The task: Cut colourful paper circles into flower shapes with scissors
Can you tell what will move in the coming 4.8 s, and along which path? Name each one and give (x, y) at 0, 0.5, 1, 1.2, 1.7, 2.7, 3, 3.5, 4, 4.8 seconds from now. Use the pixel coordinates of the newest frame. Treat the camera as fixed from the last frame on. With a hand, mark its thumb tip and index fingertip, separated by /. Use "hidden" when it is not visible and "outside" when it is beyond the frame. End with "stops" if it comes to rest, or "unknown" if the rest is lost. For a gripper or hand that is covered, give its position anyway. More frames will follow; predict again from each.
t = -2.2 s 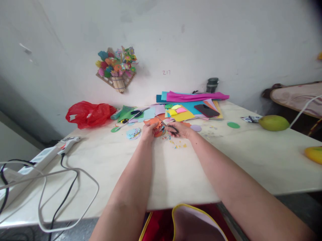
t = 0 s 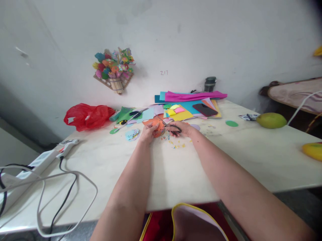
black-handled scissors: (169, 126) (168, 125) (169, 121) (170, 117) (168, 117) (167, 123) (166, 125) stops
right hand: (163, 129)/(170, 131) (163, 128)/(169, 132) (165, 128)/(168, 127) (167, 126)/(168, 121) (164, 124)/(167, 119) (161, 127)/(166, 129) stops

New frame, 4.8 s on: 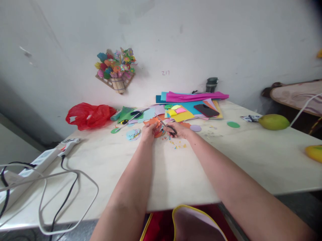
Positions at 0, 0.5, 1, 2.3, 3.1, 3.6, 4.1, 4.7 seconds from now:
black-handled scissors: (166, 127) (167, 127) (168, 124) (169, 124) (169, 118) (171, 118) (171, 118) (169, 124)
orange paper flower cutout: (155, 124) (156, 124) (157, 124) (158, 125) (164, 131) (162, 125) (160, 123) (158, 123)
left hand: (159, 122)/(156, 121) (158, 122)/(156, 122) (160, 124)/(157, 124) (160, 126)/(159, 126) (165, 130)/(165, 131) (164, 126)/(160, 127) (163, 123)/(159, 124) (160, 122)/(157, 123)
right hand: (160, 130)/(167, 131) (160, 130)/(168, 131) (162, 127)/(168, 130) (164, 127)/(169, 130) (165, 126)/(167, 121) (165, 123)/(168, 119) (166, 125)/(168, 120) (164, 127)/(168, 129)

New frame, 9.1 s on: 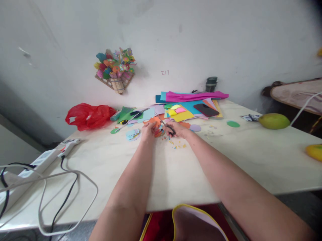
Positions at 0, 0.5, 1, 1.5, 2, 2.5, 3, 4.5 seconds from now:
black-handled scissors: (166, 126) (166, 126) (166, 126) (166, 127) (166, 127) (166, 126) (168, 124) (171, 119)
right hand: (160, 129)/(165, 129) (159, 129)/(165, 130) (160, 130)/(165, 131) (159, 129)/(165, 131) (159, 130)/(165, 131) (159, 129)/(165, 130) (161, 126)/(167, 129) (165, 121)/(169, 125)

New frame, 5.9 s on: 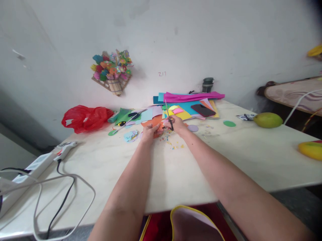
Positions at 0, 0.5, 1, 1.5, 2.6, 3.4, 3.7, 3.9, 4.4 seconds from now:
black-handled scissors: (169, 118) (166, 124) (166, 127) stops
left hand: (162, 124)/(158, 126) (159, 121)/(156, 123) (158, 123)/(154, 123) (158, 124)/(155, 123) stops
right hand: (162, 124)/(166, 120) (161, 126)/(165, 128) (160, 130)/(167, 132) stops

